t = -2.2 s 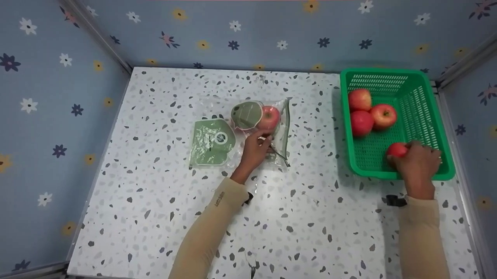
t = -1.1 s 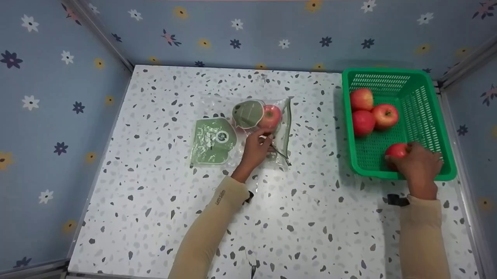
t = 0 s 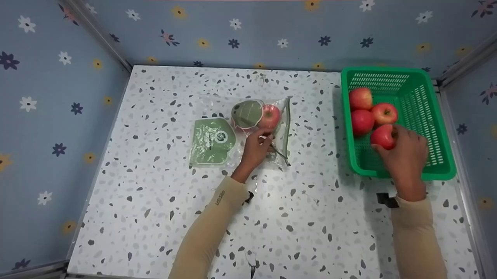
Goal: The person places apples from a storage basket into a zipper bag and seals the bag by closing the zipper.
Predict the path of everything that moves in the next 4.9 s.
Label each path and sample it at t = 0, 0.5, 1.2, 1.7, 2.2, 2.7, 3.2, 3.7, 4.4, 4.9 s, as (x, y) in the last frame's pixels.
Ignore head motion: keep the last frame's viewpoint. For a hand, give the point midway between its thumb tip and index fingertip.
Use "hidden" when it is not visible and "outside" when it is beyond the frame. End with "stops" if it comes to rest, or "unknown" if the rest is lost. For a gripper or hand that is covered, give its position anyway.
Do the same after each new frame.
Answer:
red apple: (384, 137) (370, 129) (346, 124) (328, 127) (308, 131) (294, 132) (287, 130) (283, 131) (281, 131) (276, 130)
right hand: (377, 132) (363, 124) (338, 121) (319, 125) (299, 129) (287, 129) (279, 127) (275, 126) stops

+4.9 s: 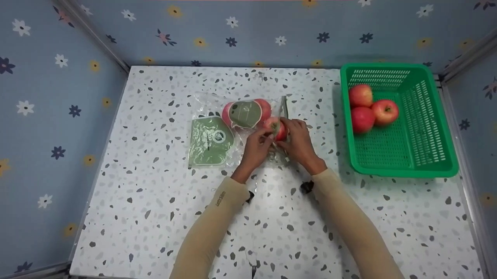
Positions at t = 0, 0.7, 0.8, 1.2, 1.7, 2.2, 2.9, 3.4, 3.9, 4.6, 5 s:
red apple: (275, 129) (267, 128) (267, 128) (264, 130) stops
right hand: (272, 126) (269, 126) (270, 126) (270, 129) (278, 128) (302, 130) (343, 122) (366, 116) (373, 114) (379, 109) (378, 110)

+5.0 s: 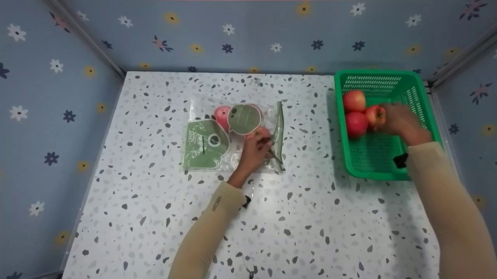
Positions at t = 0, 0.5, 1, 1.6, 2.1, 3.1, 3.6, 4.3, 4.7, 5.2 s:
red-yellow apple: (377, 117) (376, 116) (376, 117) (383, 116) (381, 110) (346, 111) (321, 121) (296, 135) (288, 137) (281, 137)
right hand: (371, 115) (369, 114) (369, 114) (378, 112) (378, 108) (341, 109) (317, 119) (291, 131) (284, 133) (276, 133)

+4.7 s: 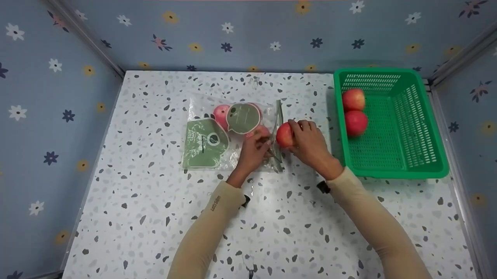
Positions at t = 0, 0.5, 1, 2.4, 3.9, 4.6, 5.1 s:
red-yellow apple: (287, 136) (281, 136) (276, 137) (265, 136) (259, 136) stops
right hand: (283, 131) (275, 132) (272, 132) (267, 134) (300, 130) (353, 119) (362, 117)

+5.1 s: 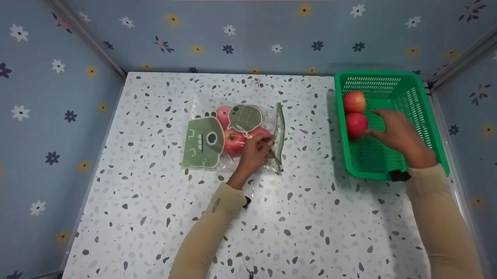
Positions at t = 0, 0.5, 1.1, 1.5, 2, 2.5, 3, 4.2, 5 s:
red apple: (356, 125) (356, 125) (356, 124) (356, 124) (356, 125) (357, 128) (362, 121) (350, 120) (318, 133)
right hand: (363, 120) (359, 122) (352, 124) (351, 122) (350, 123) (350, 125) (357, 121) (347, 117) (315, 130)

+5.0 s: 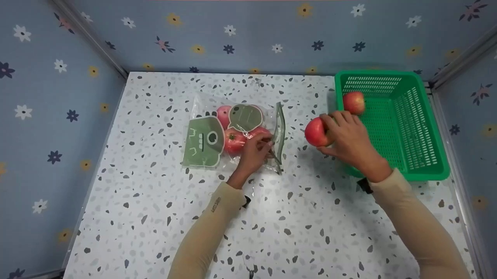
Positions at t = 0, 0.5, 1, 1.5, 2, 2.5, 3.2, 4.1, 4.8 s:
red apple: (318, 133) (297, 140) (285, 141) (282, 142) (278, 144) (278, 143) (265, 140) (257, 139) (257, 138)
right hand: (315, 129) (293, 136) (281, 137) (275, 138) (270, 140) (275, 140) (265, 139) (263, 138) (319, 122)

